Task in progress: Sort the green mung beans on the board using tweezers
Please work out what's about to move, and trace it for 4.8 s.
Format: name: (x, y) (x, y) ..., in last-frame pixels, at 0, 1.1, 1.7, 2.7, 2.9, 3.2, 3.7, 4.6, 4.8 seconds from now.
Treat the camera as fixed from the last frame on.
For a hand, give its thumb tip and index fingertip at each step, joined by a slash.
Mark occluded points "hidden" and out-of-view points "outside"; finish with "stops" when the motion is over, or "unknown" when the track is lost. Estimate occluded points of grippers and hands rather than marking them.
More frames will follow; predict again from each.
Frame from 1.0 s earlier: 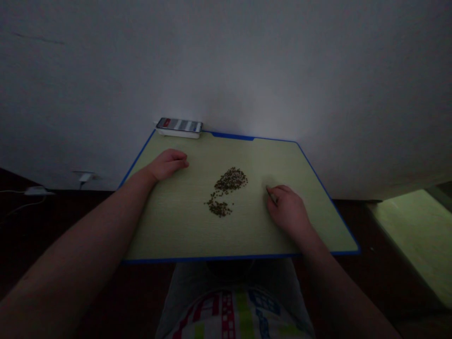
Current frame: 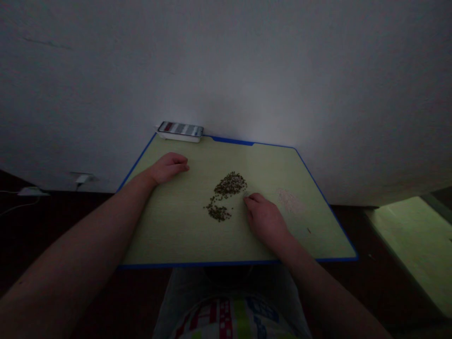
clear plastic triangle ruler: (246, 199) (280, 175) (263, 188) (275, 197) (266, 175) (248, 175) (250, 179) stops
right hand: (250, 207)/(242, 203) (283, 178)/(275, 174) (271, 189)/(266, 191) (283, 196)/(278, 199) (269, 174)/(265, 175) (254, 172)/(249, 173) (256, 177)/(250, 177) stops

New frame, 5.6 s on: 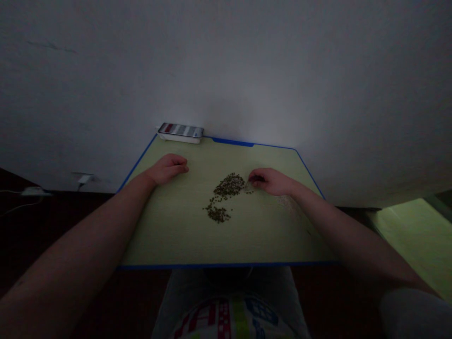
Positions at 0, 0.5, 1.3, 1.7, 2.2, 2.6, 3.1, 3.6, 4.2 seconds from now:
clear plastic triangle ruler: (249, 186) (248, 191) (243, 206) (243, 211) (242, 214) (241, 215) (237, 219) (237, 216) (236, 221)
right hand: (255, 184)/(249, 184) (255, 190)/(247, 187) (246, 203)/(242, 203) (246, 209)/(244, 210) (246, 213)/(243, 214) (244, 214)/(241, 214) (241, 217)/(235, 216) (240, 215)/(236, 215) (243, 219)/(236, 217)

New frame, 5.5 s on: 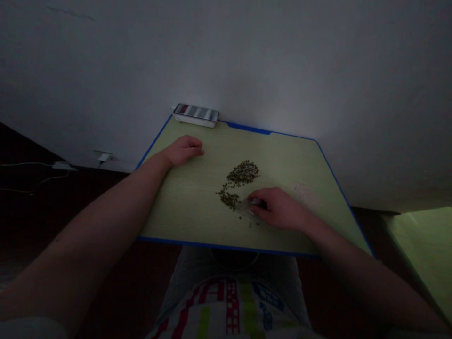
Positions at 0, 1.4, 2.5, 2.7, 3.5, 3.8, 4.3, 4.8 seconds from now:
clear plastic triangle ruler: (249, 207) (276, 220) (235, 225) (238, 232) (242, 234) (230, 235) (258, 233) (234, 222)
right hand: (253, 207)/(249, 204) (276, 217)/(274, 218) (242, 220)/(242, 224) (249, 229)/(248, 232) (251, 232)/(252, 236) (236, 231)/(237, 235) (263, 235)/(259, 238) (238, 233)/(232, 226)

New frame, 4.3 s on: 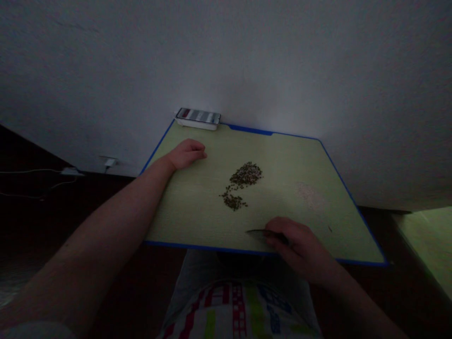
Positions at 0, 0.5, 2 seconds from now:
clear plastic triangle ruler: (263, 235) (238, 224) (249, 219)
right hand: (268, 237)/(263, 240) (242, 235)/(236, 229) (255, 229)/(248, 224)

